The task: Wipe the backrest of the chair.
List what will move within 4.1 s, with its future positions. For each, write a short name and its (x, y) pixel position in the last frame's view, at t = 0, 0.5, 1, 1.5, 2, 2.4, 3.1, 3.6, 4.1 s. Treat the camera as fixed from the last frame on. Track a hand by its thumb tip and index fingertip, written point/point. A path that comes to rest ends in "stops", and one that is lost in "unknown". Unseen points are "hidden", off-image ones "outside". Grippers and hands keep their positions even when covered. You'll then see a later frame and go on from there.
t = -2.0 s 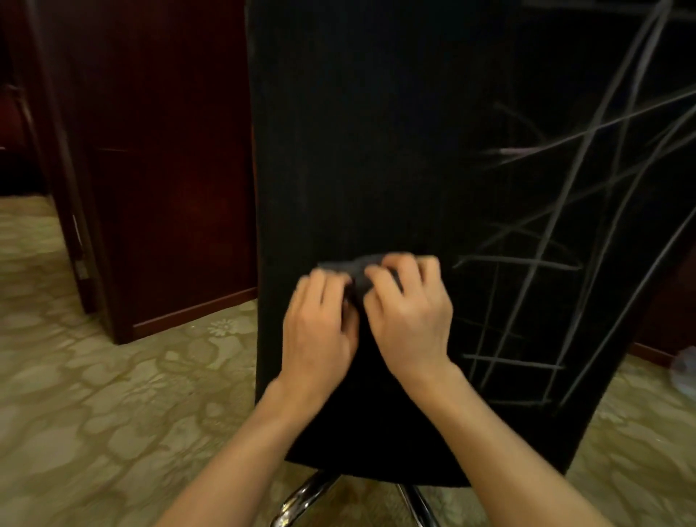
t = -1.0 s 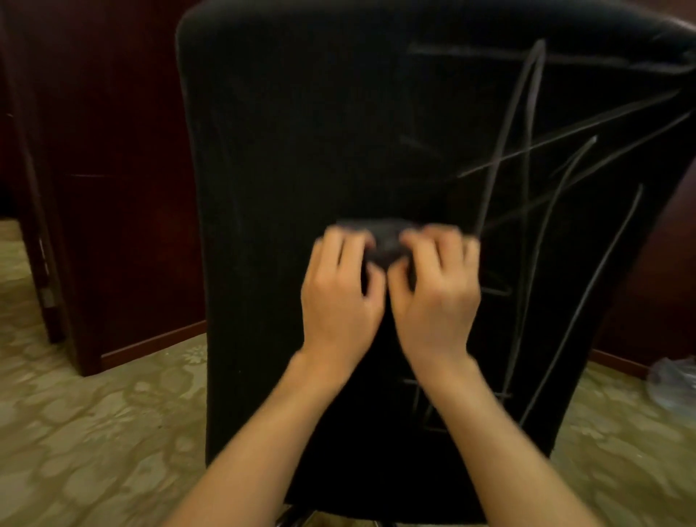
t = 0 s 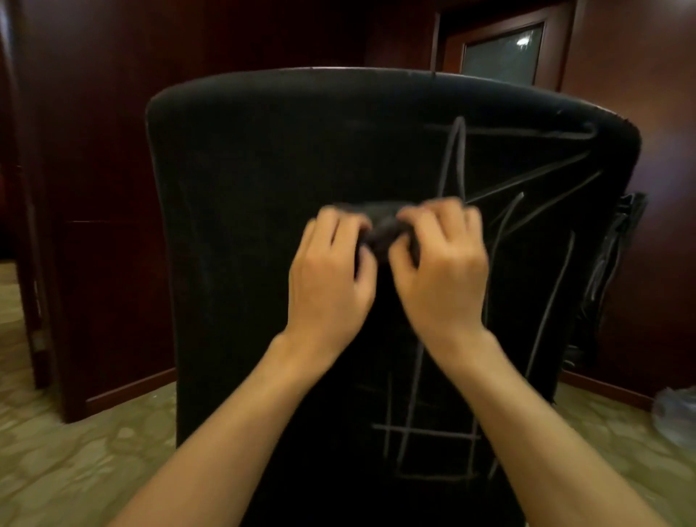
dark gray cloth: (384, 225) (382, 427) (380, 366) (346, 402) (364, 463) (398, 446) (434, 431) (450, 360) (459, 231)
left hand: (359, 248)/(364, 228) (366, 453)/(371, 434) (359, 380)/(362, 362) (331, 418)/(333, 406) (350, 476)/(354, 464) (384, 463)/(385, 450) (417, 449)/(420, 433) (432, 376)/(436, 357) (432, 252)/(436, 231)
right hand: (411, 235)/(407, 219) (399, 443)/(394, 427) (397, 377)/(401, 362) (368, 414)/(368, 397) (385, 475)/(380, 457) (419, 458)/(418, 441) (449, 440)/(450, 424) (467, 371)/(468, 356) (475, 251)/(478, 235)

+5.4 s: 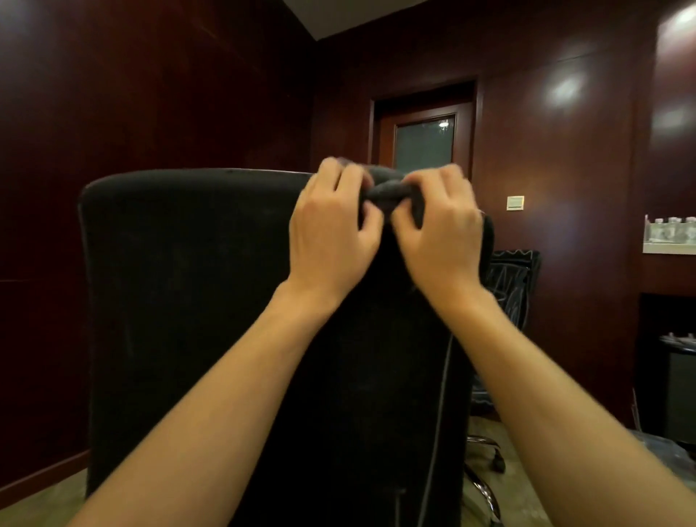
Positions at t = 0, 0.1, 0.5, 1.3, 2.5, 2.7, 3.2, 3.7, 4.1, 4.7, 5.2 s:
dark gray cloth: (389, 190) (406, 191) (446, 248) (428, 224) (425, 349) (424, 453) (401, 460) outside (452, 464) (469, 459) (417, 505)
left hand: (365, 205)/(364, 191) (384, 199)/(384, 187) (420, 267)/(422, 253) (404, 236)/(404, 224) (403, 363)/(408, 348) (406, 476)/(412, 461) (380, 471)/(386, 450) outside/(327, 523) (430, 473)/(432, 456) (450, 457)/(449, 446) (395, 507)/(393, 496)
right hand: (407, 201)/(411, 185) (423, 203)/(428, 189) (457, 260)/(458, 246) (449, 237)/(450, 220) (448, 362)/(449, 347) (438, 467)/(439, 451) (413, 477)/(414, 462) outside (451, 482)/(455, 475) (463, 469)/(467, 463) (420, 514)/(423, 505)

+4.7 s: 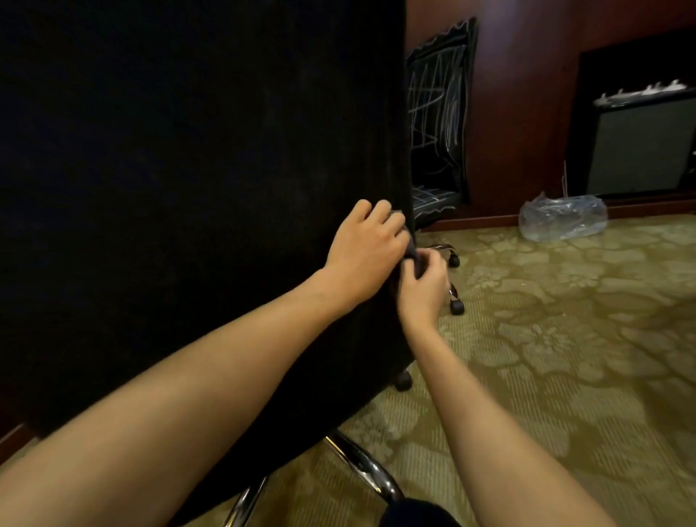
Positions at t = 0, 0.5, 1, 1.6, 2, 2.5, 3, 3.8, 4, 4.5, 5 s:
dark gray cloth: (411, 250) (367, 304) (365, 274) (316, 222) outside outside outside outside outside (54, 279) (375, 345)
black swivel office chair with chalk marks: (217, 228) (217, 228) (217, 228) (217, 228) (217, 228) (217, 228) (217, 228) (217, 228) (217, 228) (217, 228) (200, 274)
left hand: (389, 252)/(389, 244) (343, 312)/(341, 304) (343, 282)/(340, 274) (282, 241)/(287, 211) outside outside outside outside outside (37, 302)/(42, 285) (355, 363)/(354, 350)
right hand: (408, 261)/(412, 255) (373, 311)/(375, 303) (365, 287)/(368, 284) (320, 237)/(324, 235) outside outside (26, 163)/(30, 150) outside outside (93, 268)/(94, 268) (397, 349)/(390, 334)

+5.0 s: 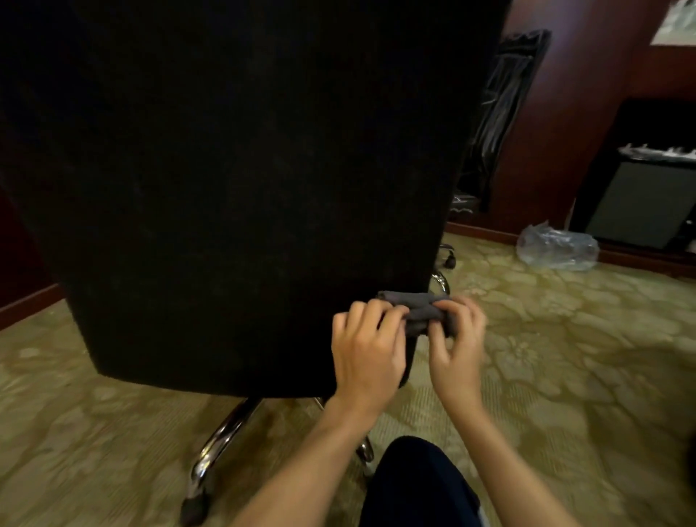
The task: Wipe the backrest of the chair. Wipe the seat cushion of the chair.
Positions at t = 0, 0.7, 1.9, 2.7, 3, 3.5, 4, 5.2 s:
dark gray cloth: (419, 311) (347, 382) (315, 377) (246, 378) (271, 362) (232, 371) (215, 371) (305, 362)
black swivel office chair with chalk marks: (261, 206) (272, 264) (278, 303) (247, 290) (240, 292) (240, 292) (240, 292) (243, 283)
left hand: (400, 321)/(400, 310) (343, 392)/(325, 372) (294, 384)/(291, 388) (218, 381)/(206, 386) (246, 363)/(237, 368) (209, 368)/(199, 373) (184, 368)/(177, 377) (283, 352)/(274, 360)
right hand: (434, 319)/(434, 304) (364, 389)/(368, 371) (335, 358)/(337, 358) (265, 375)/(281, 370) (292, 360)/(302, 357) (257, 368)/(265, 363) (237, 369)/(249, 364) (327, 357)/(335, 353)

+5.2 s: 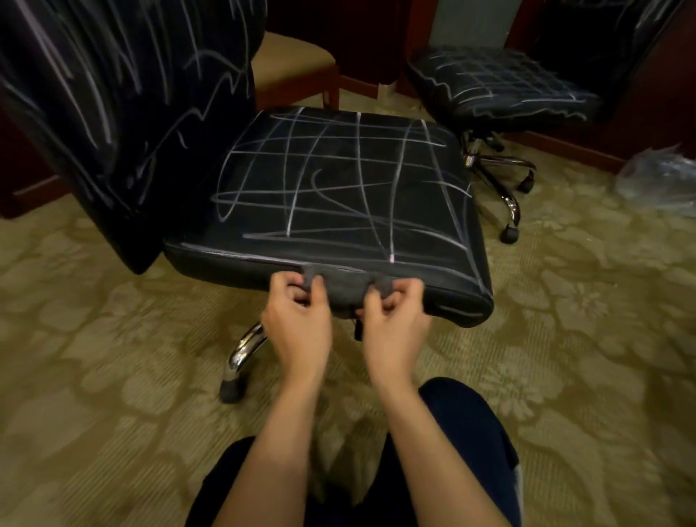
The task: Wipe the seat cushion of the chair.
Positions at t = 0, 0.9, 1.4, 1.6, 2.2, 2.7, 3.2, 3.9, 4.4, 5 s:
dark gray cloth: (346, 289) (358, 298) (447, 328) (410, 341) (323, 373) (306, 356) (318, 325) (278, 320) (354, 308) (381, 309)
black swivel office chair with chalk marks: (277, 179) (277, 170) (288, 172) (306, 172) (323, 185) (300, 190) (316, 188) (325, 171) stops
left hand: (320, 274)/(309, 281) (329, 290)/(319, 291) (419, 315)/(414, 313) (379, 329)/(378, 323) (305, 367)/(287, 368) (281, 344)/(271, 349) (297, 314)/(285, 319) (252, 320)/(242, 323) (329, 305)/(321, 307) (358, 298)/(350, 301)
right hand: (372, 286)/(383, 284) (386, 308)/(394, 308) (479, 323)/(484, 322) (440, 342)/(446, 342) (340, 371)/(352, 368) (329, 344)/(337, 344) (341, 310)/(349, 312) (305, 309)/(314, 307) (380, 296)/(387, 297) (408, 306)/(418, 310)

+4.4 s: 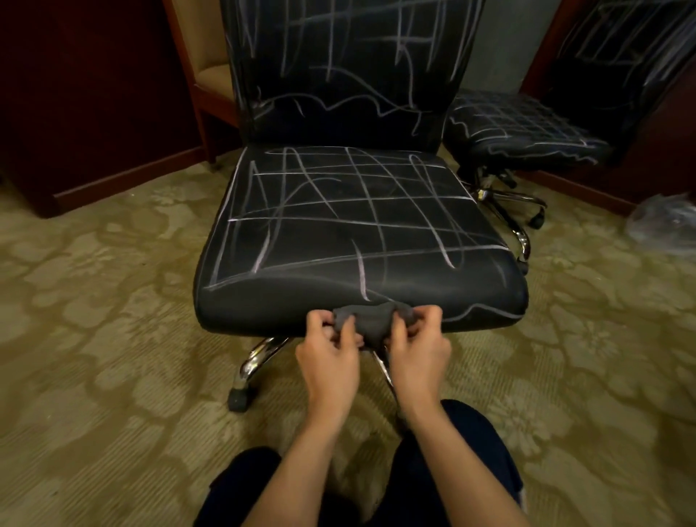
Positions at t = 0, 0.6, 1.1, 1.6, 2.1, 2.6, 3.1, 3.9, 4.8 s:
dark gray cloth: (373, 323) (399, 326) (408, 329) (340, 328) (445, 341) (320, 295) (329, 315) (384, 371) (368, 303)
black swivel office chair with chalk marks: (353, 196) (356, 193) (363, 192) (368, 196) (368, 196) (368, 196) (368, 196) (407, 202) (396, 194)
left hand: (349, 318)/(342, 319) (377, 314)/(371, 316) (385, 318)/(378, 321) (318, 315)/(310, 316) (418, 329)/(414, 331) (308, 269)/(293, 275) (312, 293)/(302, 296) (360, 365)/(355, 364) (343, 302)/(335, 304)
right hand: (398, 313)/(405, 314) (424, 324)/(433, 329) (431, 325)/(442, 328) (364, 327)/(373, 326) (470, 337)/(480, 339) (346, 290)/(357, 286) (353, 312)/(363, 309) (412, 356)/(418, 354) (397, 294)/(404, 293)

